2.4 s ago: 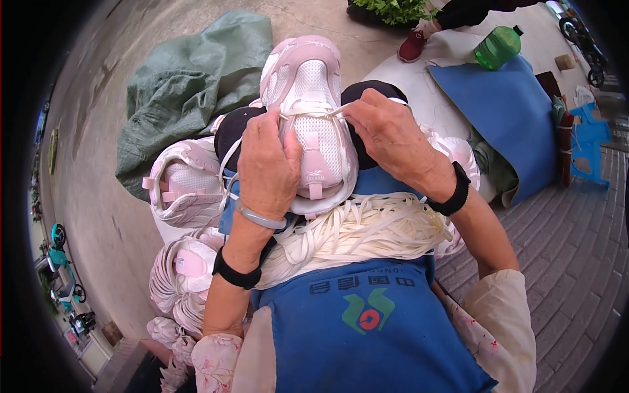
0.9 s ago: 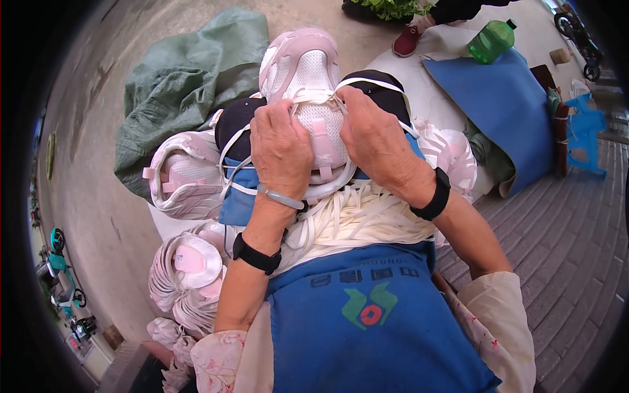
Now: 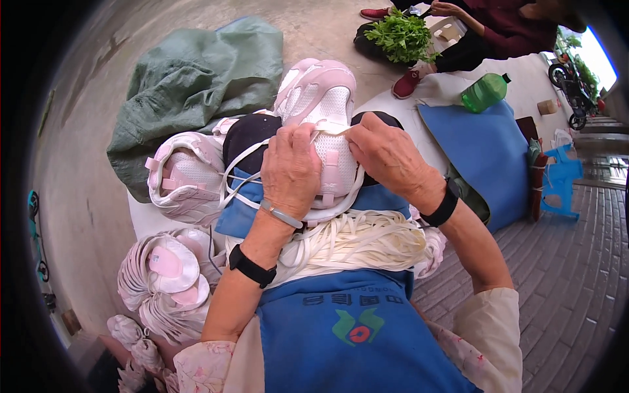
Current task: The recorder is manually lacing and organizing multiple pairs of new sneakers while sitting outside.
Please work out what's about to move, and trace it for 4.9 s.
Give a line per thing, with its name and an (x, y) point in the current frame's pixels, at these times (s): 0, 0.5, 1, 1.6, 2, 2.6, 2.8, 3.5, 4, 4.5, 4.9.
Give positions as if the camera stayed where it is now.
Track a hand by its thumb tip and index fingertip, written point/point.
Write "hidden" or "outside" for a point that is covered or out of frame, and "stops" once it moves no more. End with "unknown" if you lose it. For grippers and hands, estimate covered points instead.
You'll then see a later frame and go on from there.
pink and white sneaker upper: (328, 136) (327, 135) (315, 129) (318, 122) (322, 139) (322, 139) (322, 139) (322, 139) (322, 139) (327, 136) (330, 134)
white shoelace: (331, 129) (331, 127) (315, 127) (315, 129) (318, 133) (348, 184) (349, 167) (330, 139) (325, 153) (330, 146) (336, 136)
left hand: (307, 148)/(311, 126) (332, 149)/(311, 123) (318, 152)/(304, 122) (305, 140)/(309, 128) (299, 160)/(303, 177) (424, 313)/(417, 309) (410, 313)/(403, 309) (331, 190)/(339, 210) (347, 249)/(339, 250) (305, 135)/(301, 129) (311, 157)/(309, 173)
right hand: (358, 147)/(358, 141) (354, 147)/(354, 141) (314, 173)/(315, 167) (313, 140)/(324, 139) (321, 200)/(325, 205) (369, 184)/(345, 214) (375, 209)/(361, 227) (352, 219)/(356, 209) (334, 202)/(344, 212) (351, 201)/(357, 207) (325, 221)/(329, 223)

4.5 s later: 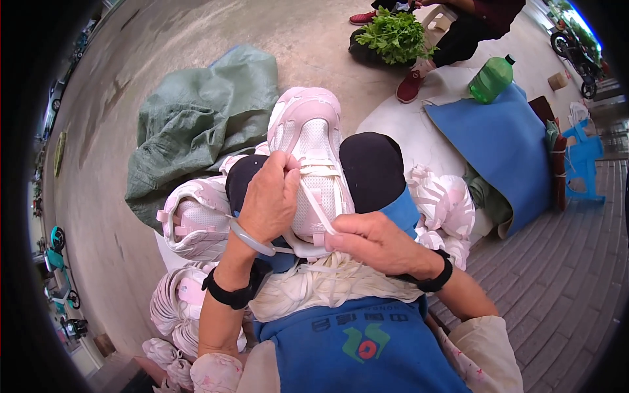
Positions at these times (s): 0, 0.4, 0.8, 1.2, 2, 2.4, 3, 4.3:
white shoelace: (314, 182) (317, 173) (317, 176) (313, 171) (311, 168) (312, 175) (317, 181) (317, 175)
left hand: (292, 173)/(288, 167) (294, 198)/(300, 211) (300, 207)/(307, 205) (292, 175)/(291, 164) (297, 184)/(293, 179) (292, 179)/(285, 187) (296, 223)/(293, 218) (302, 205)/(293, 206)
right hand: (336, 238)/(347, 241) (313, 260)/(320, 260) (318, 246)/(320, 235) (337, 203)/(323, 177) (327, 212)/(325, 172) (335, 213)/(341, 174) (341, 215)/(343, 185) (349, 219)/(350, 198)

